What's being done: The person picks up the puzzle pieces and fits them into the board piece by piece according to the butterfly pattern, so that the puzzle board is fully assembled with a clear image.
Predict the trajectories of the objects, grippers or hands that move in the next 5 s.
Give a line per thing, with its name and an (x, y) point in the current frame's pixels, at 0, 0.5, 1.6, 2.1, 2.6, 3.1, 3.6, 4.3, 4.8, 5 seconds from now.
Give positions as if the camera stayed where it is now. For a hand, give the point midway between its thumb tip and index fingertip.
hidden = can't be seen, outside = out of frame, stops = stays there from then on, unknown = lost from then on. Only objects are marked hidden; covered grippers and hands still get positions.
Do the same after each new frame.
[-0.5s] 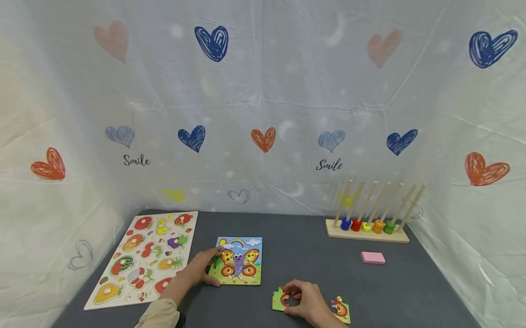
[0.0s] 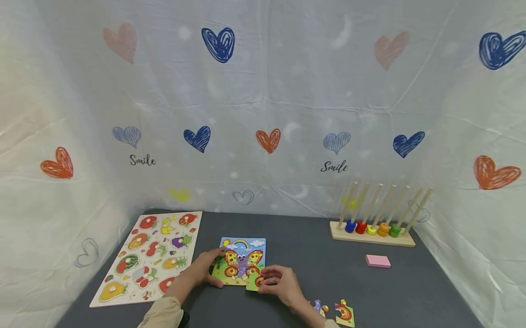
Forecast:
green puzzle piece with orange wing: (255, 280) (224, 271) stops
puzzle piece with purple butterfly body: (319, 309) (319, 309) (319, 309) (319, 309) (319, 309) (319, 309) (315, 309) (292, 289) (266, 276) (252, 272)
right hand: (257, 281) (232, 273) (220, 272) (220, 273) (232, 263) (286, 275) (316, 308) (294, 288) (267, 273) (258, 271)

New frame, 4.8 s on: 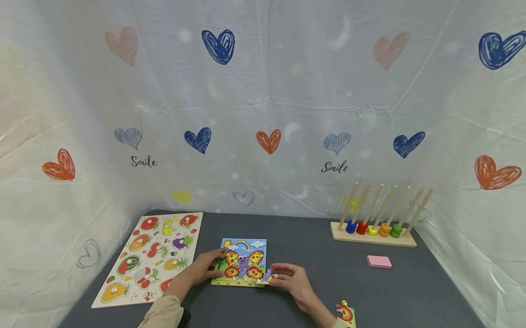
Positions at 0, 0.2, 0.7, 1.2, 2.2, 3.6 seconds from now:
puzzle piece with purple butterfly body: (266, 277) (253, 273) (244, 271) stops
right hand: (268, 274) (258, 272) (244, 270) (240, 272) (238, 272) (348, 315)

